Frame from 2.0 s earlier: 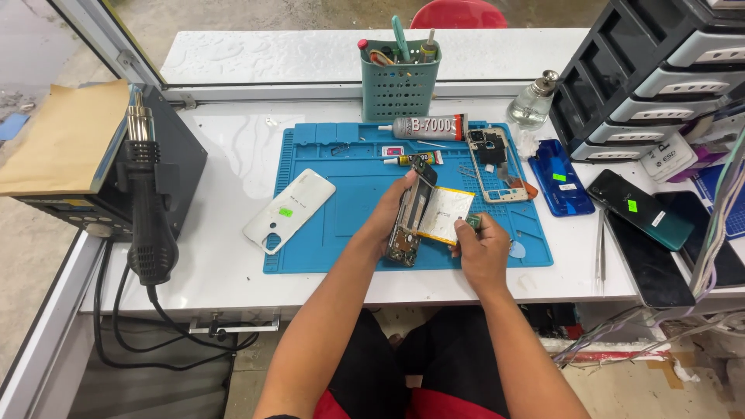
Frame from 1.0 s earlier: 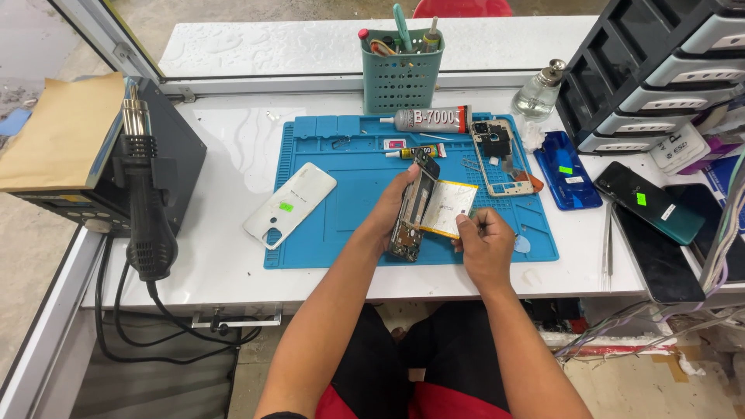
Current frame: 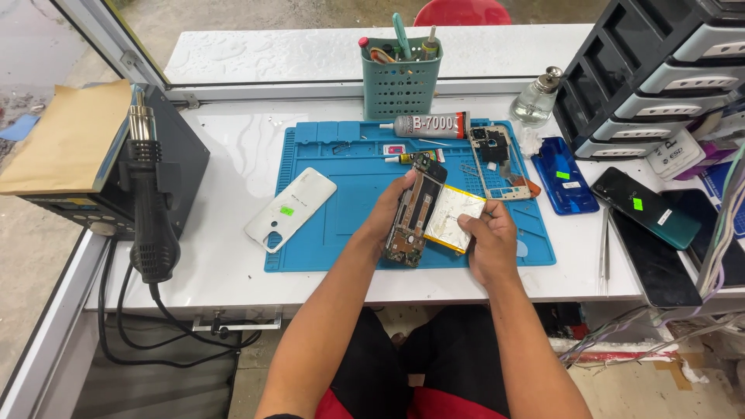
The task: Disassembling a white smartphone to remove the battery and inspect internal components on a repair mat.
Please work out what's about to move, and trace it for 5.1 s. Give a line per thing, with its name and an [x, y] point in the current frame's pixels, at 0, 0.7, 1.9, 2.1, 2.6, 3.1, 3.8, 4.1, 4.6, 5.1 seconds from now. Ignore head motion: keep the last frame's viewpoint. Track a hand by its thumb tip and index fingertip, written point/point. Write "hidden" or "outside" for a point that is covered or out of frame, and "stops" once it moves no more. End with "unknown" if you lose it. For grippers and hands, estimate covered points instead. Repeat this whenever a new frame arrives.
opened phone chassis: [414, 214] [409, 205] [409, 207] [418, 222] [429, 229] [423, 190] [410, 194] [410, 192] stops
white battery with yellow edges: [454, 218] [479, 229] [523, 240] stops
grey-fronted plastic drawer: [663, 109] [663, 109] [663, 109] [663, 109] [663, 109] [663, 109] [663, 109] [663, 109] [678, 127] [640, 109]
left hand: [410, 168]/[435, 182] [400, 164]/[429, 180] [405, 165]/[433, 182] [425, 178]/[454, 207] [392, 164]/[460, 223] [427, 178]/[429, 187] [397, 176]/[436, 171] [389, 169]/[428, 163] [386, 169]/[419, 158] [385, 171]/[420, 160]
right hand: [456, 216]/[468, 207] [476, 229]/[495, 202] [535, 230]/[559, 214] [503, 213]/[513, 189] [468, 206]/[465, 185] [438, 218]/[465, 209] [447, 220]/[466, 205] [613, 142]/[626, 130] [697, 127]/[698, 137] [677, 109]/[664, 99]

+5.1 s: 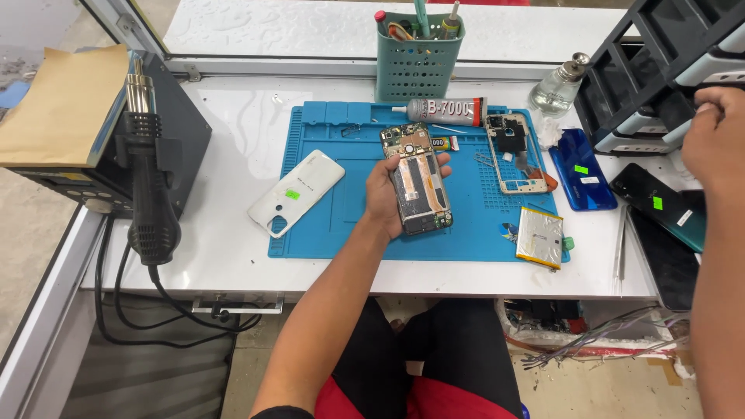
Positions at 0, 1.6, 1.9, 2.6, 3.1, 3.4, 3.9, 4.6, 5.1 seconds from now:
thin metal scraper tool: hidden hidden hidden [653, 96] [456, 201] [439, 197] [434, 195] [427, 188] [427, 187]
left hand: [398, 157]/[435, 147] [390, 156]/[427, 145] [395, 154]/[433, 144] [394, 154]/[432, 144] [405, 155]/[450, 156] stops

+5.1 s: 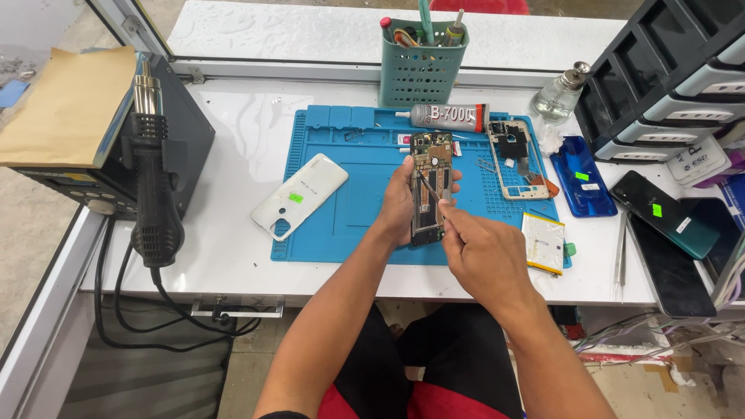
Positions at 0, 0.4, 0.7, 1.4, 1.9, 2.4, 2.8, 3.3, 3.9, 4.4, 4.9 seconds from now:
thin metal scraper tool: [433, 193] [432, 195] [431, 197] [429, 213] [429, 221] [427, 229] [433, 228] [446, 228] [457, 200] [452, 200] [447, 194]
right hand: [452, 219]/[442, 211] [450, 222]/[439, 212] [451, 222]/[439, 212] [447, 237]/[437, 228] [446, 247]/[434, 236] [447, 256]/[436, 248] [461, 256]/[447, 243] [486, 246]/[465, 240] [483, 229]/[469, 214] [468, 217]/[456, 202] [462, 217]/[454, 204]

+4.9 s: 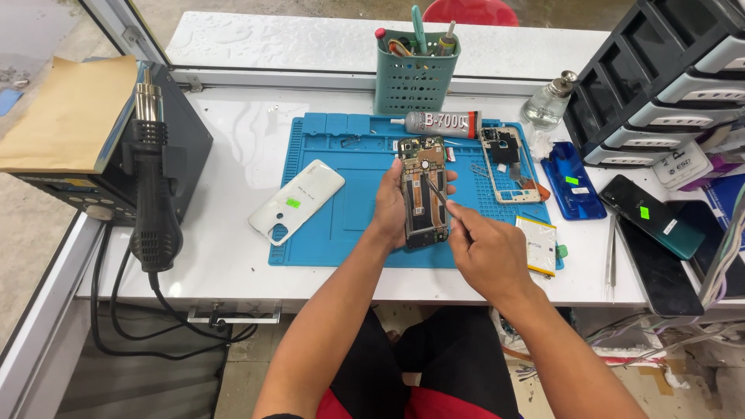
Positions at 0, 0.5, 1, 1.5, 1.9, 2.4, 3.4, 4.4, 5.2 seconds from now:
opened phone chassis: [424, 192] [423, 192] [420, 190] [416, 186] [407, 184] [409, 181] [408, 183] [425, 198] [426, 201]
thin metal scraper tool: [441, 198] [443, 207] [440, 218] [439, 232] [439, 243] [442, 243] [475, 152] hidden hidden
left hand: [397, 160]/[446, 164] [399, 160]/[447, 165] [394, 158]/[443, 161] [385, 156]/[437, 158] [377, 157]/[429, 154] [376, 157]/[427, 152] [379, 155]/[424, 151] [407, 166]/[438, 173] [413, 166]/[444, 178]
right hand: [456, 220]/[448, 208] [457, 227]/[447, 218] [458, 240]/[447, 231] [454, 251]/[443, 241] [447, 253]/[434, 242] [455, 253]/[441, 240] [481, 187]/[481, 164] [441, 175]/[434, 151] [442, 180]/[428, 167]

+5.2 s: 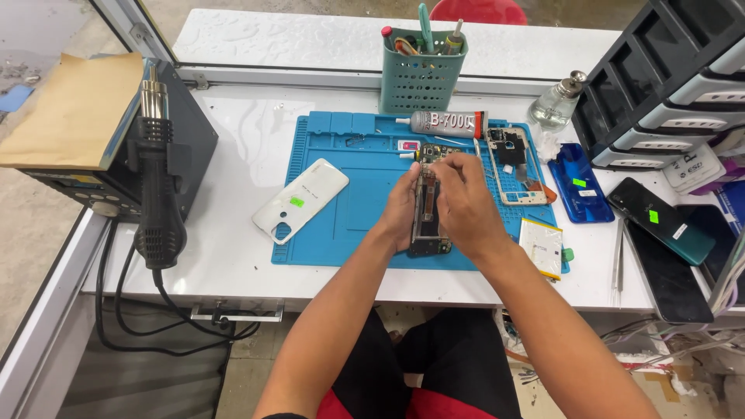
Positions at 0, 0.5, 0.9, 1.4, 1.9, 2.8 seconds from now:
left hand: [418, 166]/[449, 178] [421, 169]/[450, 183] [425, 171]/[451, 184] [428, 167]/[457, 184] [429, 167]/[460, 184] [429, 154]/[457, 174]
right hand: [446, 181]/[432, 167] [452, 182]/[441, 167] [453, 182]/[441, 165] [452, 185]/[447, 166] [456, 181]/[461, 157] [448, 183]/[446, 161]

